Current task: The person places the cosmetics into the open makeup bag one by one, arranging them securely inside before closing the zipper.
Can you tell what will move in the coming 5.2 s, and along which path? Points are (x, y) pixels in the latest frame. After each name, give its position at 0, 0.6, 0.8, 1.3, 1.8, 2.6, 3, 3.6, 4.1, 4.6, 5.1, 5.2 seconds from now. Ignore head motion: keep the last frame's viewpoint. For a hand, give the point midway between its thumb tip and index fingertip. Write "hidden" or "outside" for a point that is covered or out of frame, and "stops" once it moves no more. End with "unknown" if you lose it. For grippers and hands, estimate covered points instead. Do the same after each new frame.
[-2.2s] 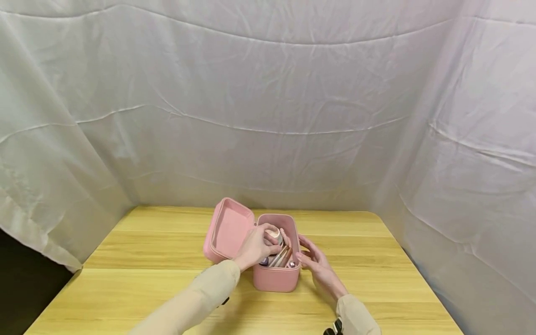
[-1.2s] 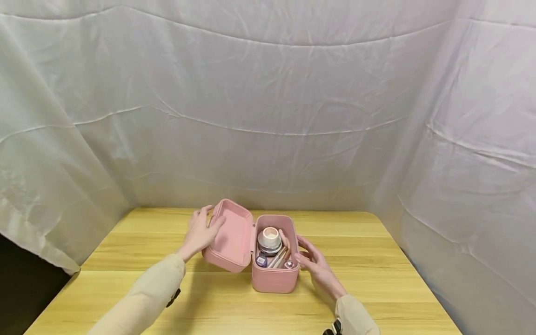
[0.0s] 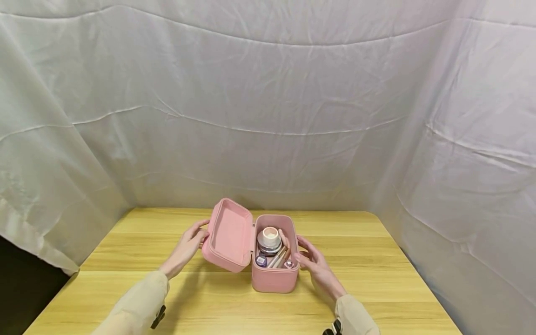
left hand: (210, 225) (212, 226) (214, 228) (218, 229) (227, 230) (242, 230) (245, 232) (254, 247) (257, 248) (252, 249) stops

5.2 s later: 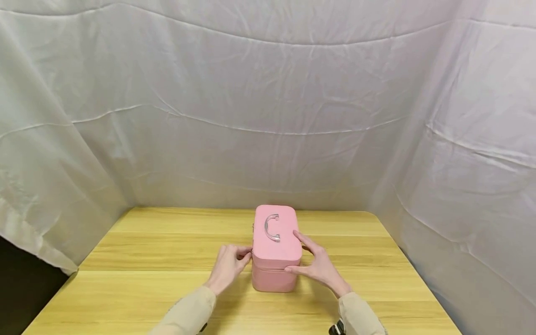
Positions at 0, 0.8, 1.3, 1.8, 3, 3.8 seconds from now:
left hand: (255, 251) (251, 262) (254, 274) (265, 279) (272, 278) (260, 238)

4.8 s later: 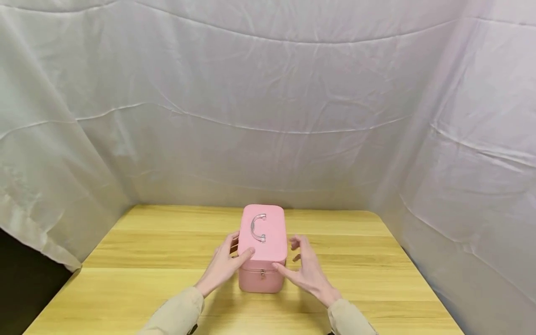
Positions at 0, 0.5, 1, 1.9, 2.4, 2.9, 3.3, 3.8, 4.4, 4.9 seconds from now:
left hand: (250, 240) (250, 240) (250, 240) (250, 240) (250, 240) (249, 240) (246, 238) (239, 232) stops
right hand: (281, 253) (270, 280) (265, 280) (270, 281) (271, 281) (289, 277) (285, 278) (271, 279) (260, 279) (265, 280)

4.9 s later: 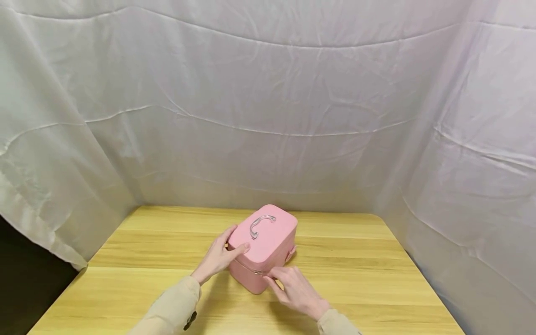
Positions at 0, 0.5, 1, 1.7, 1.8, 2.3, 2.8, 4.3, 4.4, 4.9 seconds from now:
right hand: (267, 281) (281, 271) (289, 260) (287, 264) (285, 266) (280, 271) (279, 271) (290, 271) stops

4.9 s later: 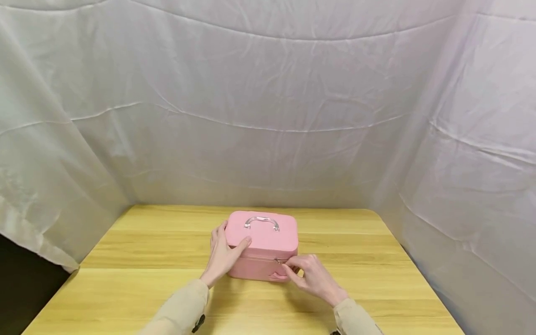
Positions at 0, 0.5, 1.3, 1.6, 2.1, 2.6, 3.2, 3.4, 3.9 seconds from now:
left hand: (239, 229) (239, 226) (240, 221) (239, 221) (242, 228) (242, 225) (246, 220) stops

